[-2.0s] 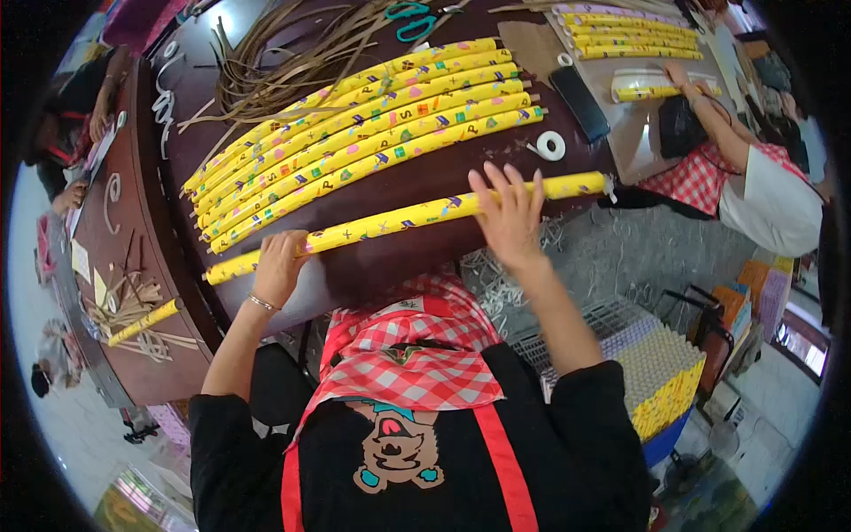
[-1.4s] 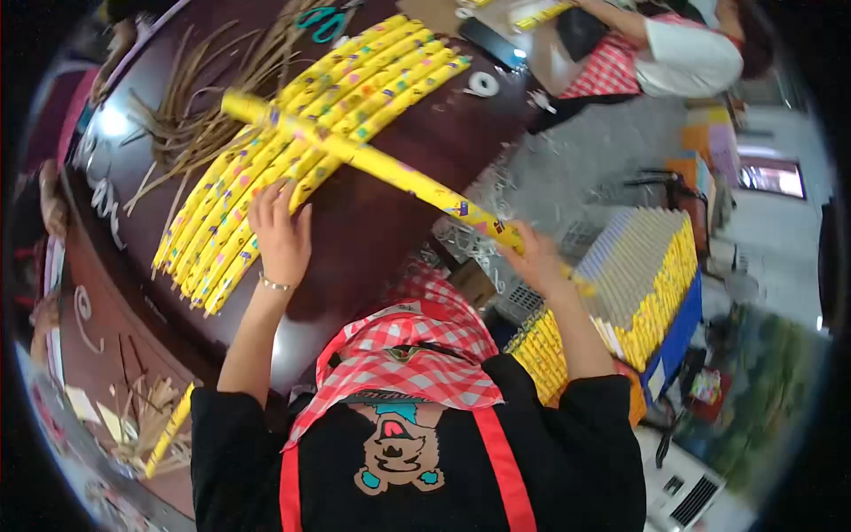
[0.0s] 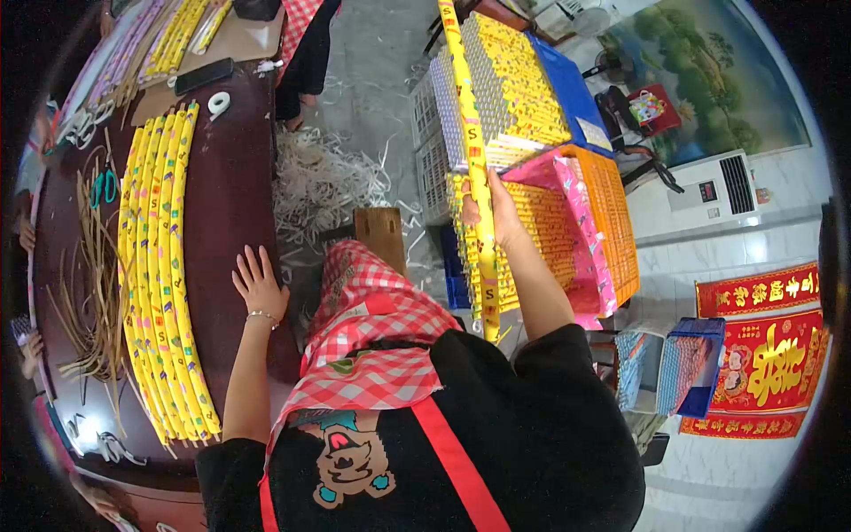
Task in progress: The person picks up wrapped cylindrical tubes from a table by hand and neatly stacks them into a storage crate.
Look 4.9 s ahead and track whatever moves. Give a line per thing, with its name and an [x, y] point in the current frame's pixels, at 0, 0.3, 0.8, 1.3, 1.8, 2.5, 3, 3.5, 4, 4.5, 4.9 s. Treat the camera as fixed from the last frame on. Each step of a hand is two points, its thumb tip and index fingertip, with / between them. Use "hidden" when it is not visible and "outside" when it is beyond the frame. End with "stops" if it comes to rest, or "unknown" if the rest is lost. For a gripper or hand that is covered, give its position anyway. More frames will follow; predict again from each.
yellow patterned wrapped tube: [476, 166] [494, 148] [487, 137] [445, 131] [442, 113] [387, 75] [531, 94] [492, 204] [508, 273] [525, 298] [531, 295]
yellow patterned wrapped tube: [178, 273] [178, 273] [178, 273] [183, 254] [200, 231] [291, 122] [471, 69] [459, 176] [481, 267] [503, 295] [515, 294]
left hand: [283, 287]/[260, 246] [280, 285]/[257, 247] [276, 283]/[256, 248] [182, 268]/[167, 258] [202, 263]/[183, 257] [346, 128]/[356, 116] [535, 127]/[547, 127] [402, 254]/[397, 238] [464, 277]/[458, 268] [502, 304]/[498, 299] [512, 298]/[512, 294]
right hand: [493, 168]/[467, 190] [501, 185]/[483, 198] [491, 191]/[476, 201] [458, 178]/[446, 193] [444, 169]/[448, 179] [426, 140]/[409, 134] [513, 167]/[508, 149] [460, 215]/[456, 209] [493, 262]/[490, 262] [533, 287]/[528, 287] [533, 294]/[531, 295]

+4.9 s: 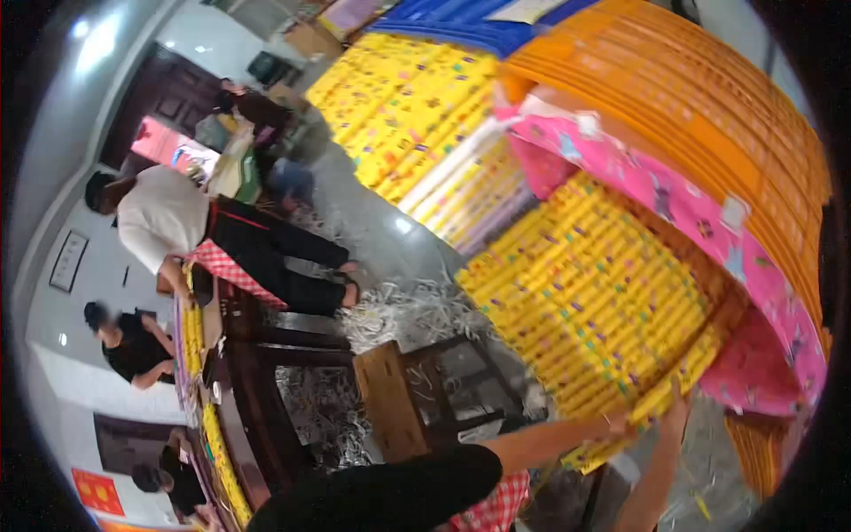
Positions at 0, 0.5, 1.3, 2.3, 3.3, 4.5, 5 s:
yellow patterned wrapped tube: [678, 379] [670, 383] [678, 387] [675, 386] [682, 373] [693, 361] [677, 372]
yellow patterned wrapped tube: [665, 368] [659, 376] [675, 382] [668, 378] [675, 366] [675, 355] [675, 355]
left hand: [636, 415]/[640, 399] [639, 408]/[644, 396] [580, 449]/[571, 437] [587, 436]/[585, 436] [589, 437]/[592, 435] [526, 419]/[526, 419] [481, 354]/[481, 347]
right hand: [679, 379]/[683, 369] [675, 377]/[678, 369] [595, 448]/[613, 452] [596, 453]/[598, 449] [610, 446]/[609, 444] [634, 412]/[643, 415] [671, 370]/[686, 368]

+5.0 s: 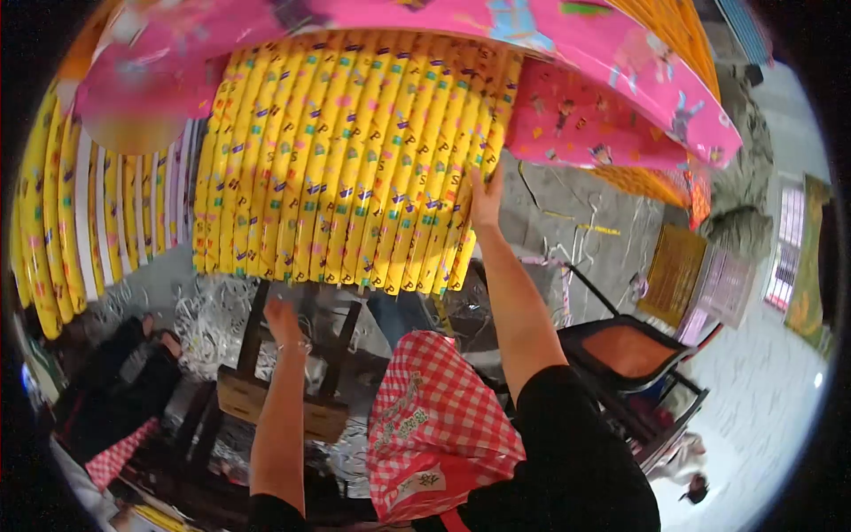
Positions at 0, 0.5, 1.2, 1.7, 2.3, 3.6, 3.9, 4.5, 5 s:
left hand: [283, 301]/[277, 293] [288, 333]/[278, 327] [245, 488]/[240, 481] outside outside outside outside unknown
right hand: [476, 170]/[493, 156] [479, 140]/[489, 134] [364, 182]/[386, 159] [267, 427]/[264, 416] [269, 435]/[269, 418] outside unknown

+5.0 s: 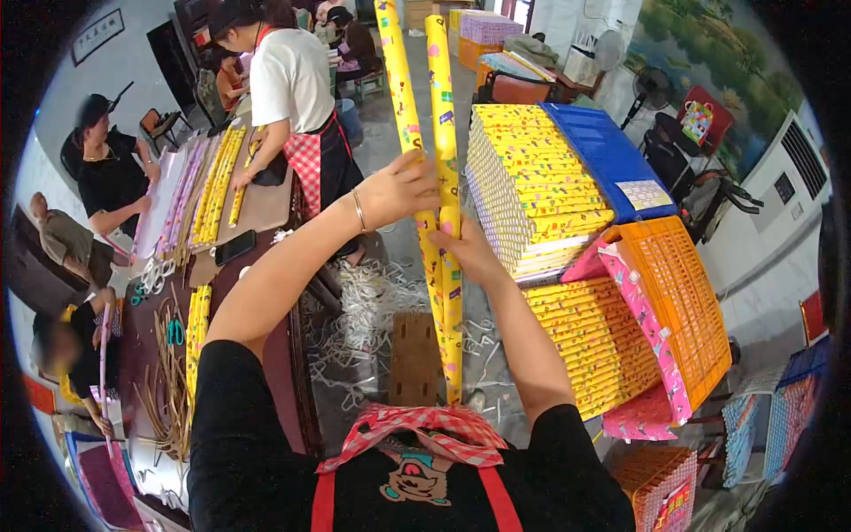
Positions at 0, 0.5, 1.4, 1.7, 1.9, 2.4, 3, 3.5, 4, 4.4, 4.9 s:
yellow patterned wrapped tube: [449, 206] [465, 205] [516, 228] [561, 192] [552, 197] [515, 214] [515, 209] [496, 225] [501, 267] [520, 272] [587, 203]
yellow patterned wrapped tube: [420, 180] [442, 204] [431, 221] [479, 166] [482, 162] [493, 205] [490, 198] [478, 210] [493, 254] [482, 255] [439, 203]
left hand: [415, 201]/[437, 198] [422, 289]/[430, 286] [403, 271]/[404, 245] [403, 265]/[399, 241] [410, 275]/[404, 252] [392, 295]/[397, 267] [441, 283]/[440, 270] [423, 293]/[427, 279] [422, 327]/[425, 310] [426, 316]/[431, 299] [415, 268]/[418, 253]
right hand: [432, 231]/[430, 219] [449, 204]/[444, 193] [518, 205]/[523, 200] [535, 201]/[543, 195] [530, 202]/[536, 197] [502, 205]/[497, 199] [517, 195]/[511, 184] [489, 209]/[501, 206] [509, 259]/[503, 253] [538, 258]/[533, 254] [562, 209]/[569, 201]

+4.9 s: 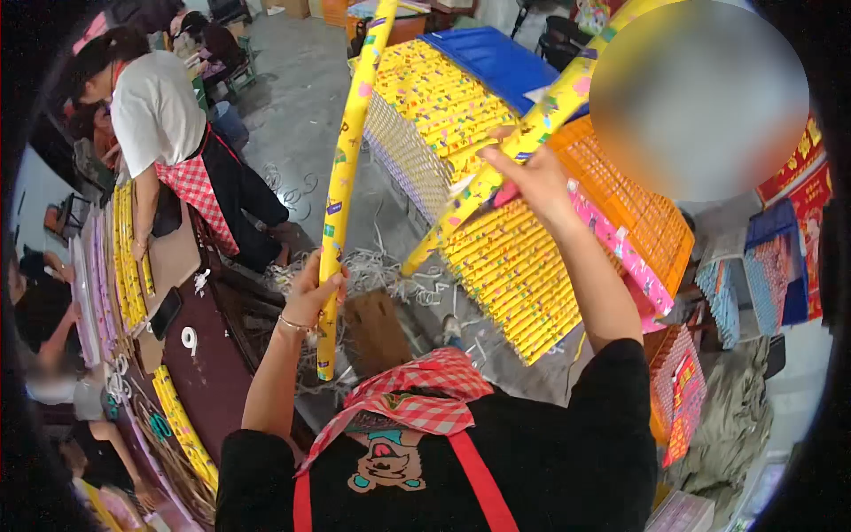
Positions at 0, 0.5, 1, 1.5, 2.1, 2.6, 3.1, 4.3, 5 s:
yellow patterned wrapped tube: [521, 144] [499, 140] [377, 185] [383, 189] [431, 290] [481, 264] [497, 229] [495, 220] [489, 228]
yellow patterned wrapped tube: [340, 186] [367, 134] [347, 179] [363, 167] [434, 264] [473, 256] [491, 221] [489, 212] [482, 215]
left hand: [341, 274]/[337, 253] [370, 245]/[375, 222] [359, 210]/[362, 195] [358, 274]/[359, 236] [385, 351]/[387, 331] [439, 302]/[440, 292] [476, 239]/[474, 228] [457, 227]/[449, 225] [436, 236]/[434, 238]
right hand: [488, 153]/[493, 141] [441, 137]/[448, 116] [371, 178]/[377, 147] [410, 165]/[407, 151] [438, 276]/[434, 269] [484, 249]/[487, 250] [524, 206]/[527, 207] [518, 200]/[529, 201] [511, 205]/[519, 208]

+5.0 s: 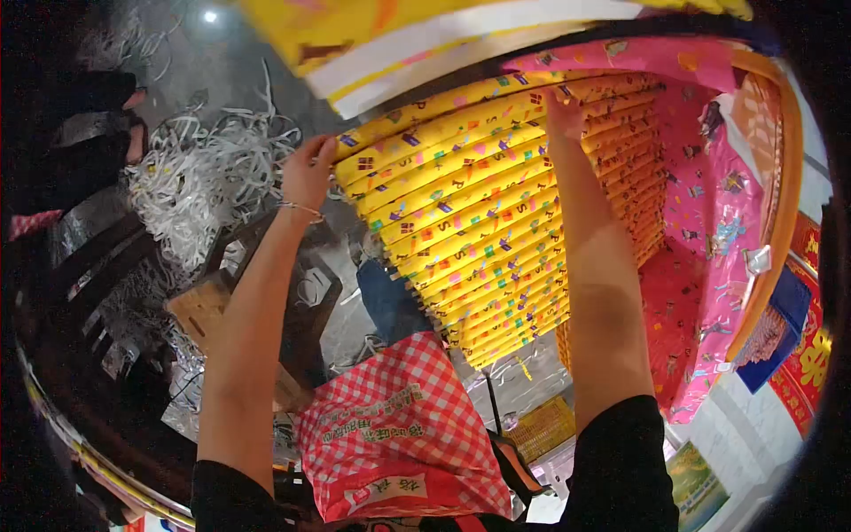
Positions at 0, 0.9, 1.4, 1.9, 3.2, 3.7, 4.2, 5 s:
yellow patterned wrapped tube: outside outside outside outside [181, 530] outside [182, 524] [182, 524]
left hand: [332, 144]/[330, 140] [348, 165]/[333, 168] [331, 195]/[316, 191] [133, 497]/[124, 495] [219, 530]/[211, 531] outside [204, 530]/[202, 531] unknown
right hand: [541, 90]/[555, 100] [461, 104]/[467, 124] [461, 117]/[480, 122] [320, 313]/[309, 298] [187, 521]/[181, 508] [169, 514]/[168, 503] outside/[158, 526] unknown

